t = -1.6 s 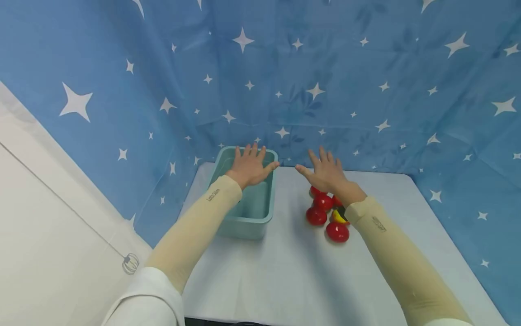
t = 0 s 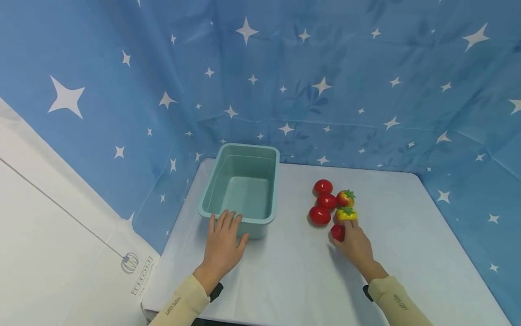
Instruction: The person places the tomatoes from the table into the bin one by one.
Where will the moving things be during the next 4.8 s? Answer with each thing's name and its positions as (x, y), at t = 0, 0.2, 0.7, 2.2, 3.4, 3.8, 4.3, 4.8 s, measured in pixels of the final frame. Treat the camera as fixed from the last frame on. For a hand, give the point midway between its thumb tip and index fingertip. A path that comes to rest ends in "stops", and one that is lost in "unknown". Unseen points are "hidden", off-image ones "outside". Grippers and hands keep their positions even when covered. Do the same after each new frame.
red and yellow tomato: (339, 233) (342, 235) (339, 224) (249, 214) (239, 205) stops
red and yellow tomato: (319, 216) (319, 216) (319, 216) (319, 216) (317, 216) (319, 220) (313, 202) (281, 187)
right hand: (340, 233) (343, 235) (342, 223) (252, 207) (318, 216) (322, 221) (315, 202) (282, 186)

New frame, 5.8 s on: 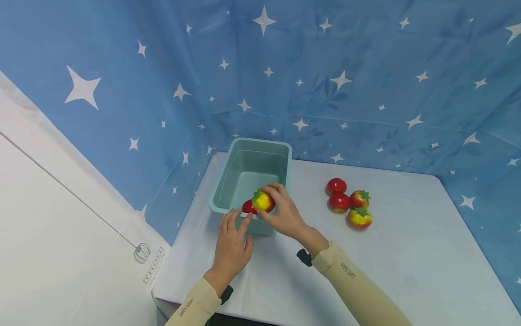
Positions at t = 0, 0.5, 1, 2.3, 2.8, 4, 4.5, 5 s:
red and yellow tomato: (263, 200) (261, 213) stops
red and yellow tomato: (360, 218) (360, 218) (360, 218) (360, 215) (359, 216) (303, 174) (278, 180) (271, 183)
right hand: (263, 201) (266, 202) (290, 191) (367, 211) (364, 214) (309, 171) (281, 178) (273, 183)

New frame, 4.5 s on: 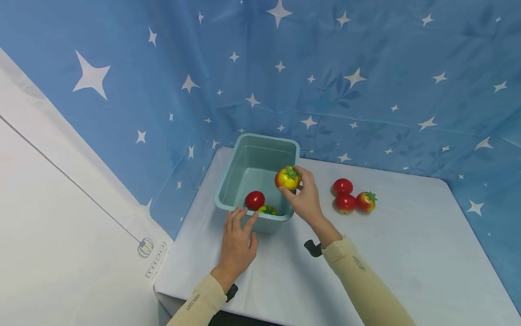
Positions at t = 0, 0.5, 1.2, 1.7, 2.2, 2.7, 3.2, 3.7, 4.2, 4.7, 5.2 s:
red and yellow tomato: (366, 202) (366, 202) (366, 202) (366, 202) (367, 201) (368, 202) (380, 204) (368, 189) (329, 177) (298, 178) (281, 183)
right hand: (291, 177) (282, 182) (305, 179) (361, 187) (378, 203) (378, 203) (389, 205) (374, 189) (333, 176) (302, 177) (287, 183)

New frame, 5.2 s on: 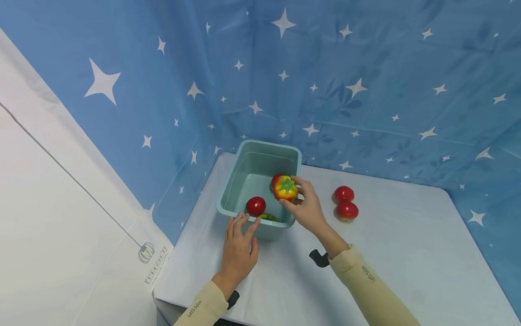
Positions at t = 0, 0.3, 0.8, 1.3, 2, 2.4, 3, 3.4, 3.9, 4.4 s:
right hand: (289, 189) (284, 194) (291, 194) (305, 187) (360, 190) (360, 202) (349, 208) (351, 213) (355, 219) (352, 211)

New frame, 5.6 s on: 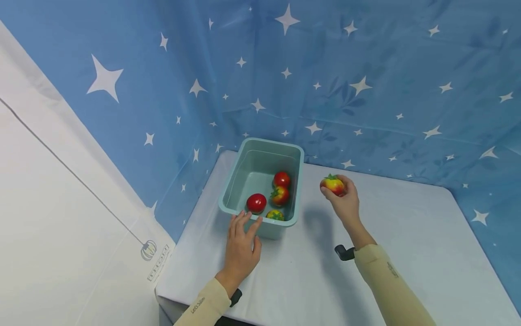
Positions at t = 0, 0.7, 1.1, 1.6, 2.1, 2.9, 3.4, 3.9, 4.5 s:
red and yellow tomato: (333, 187) (315, 173) (296, 172) (276, 182) (257, 191) (247, 207) stops
right hand: (335, 182) (320, 170) (300, 169) (280, 179) (260, 188) (250, 191) (296, 172) (350, 178) (352, 188)

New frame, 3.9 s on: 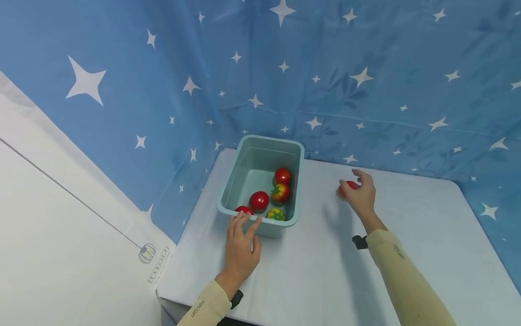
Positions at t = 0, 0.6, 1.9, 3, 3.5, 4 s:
red and yellow tomato: (348, 188) (348, 190) (342, 193) (343, 208) (345, 210) (337, 185)
right hand: (352, 175) (354, 185) (347, 193) (347, 205) (350, 209) (341, 185)

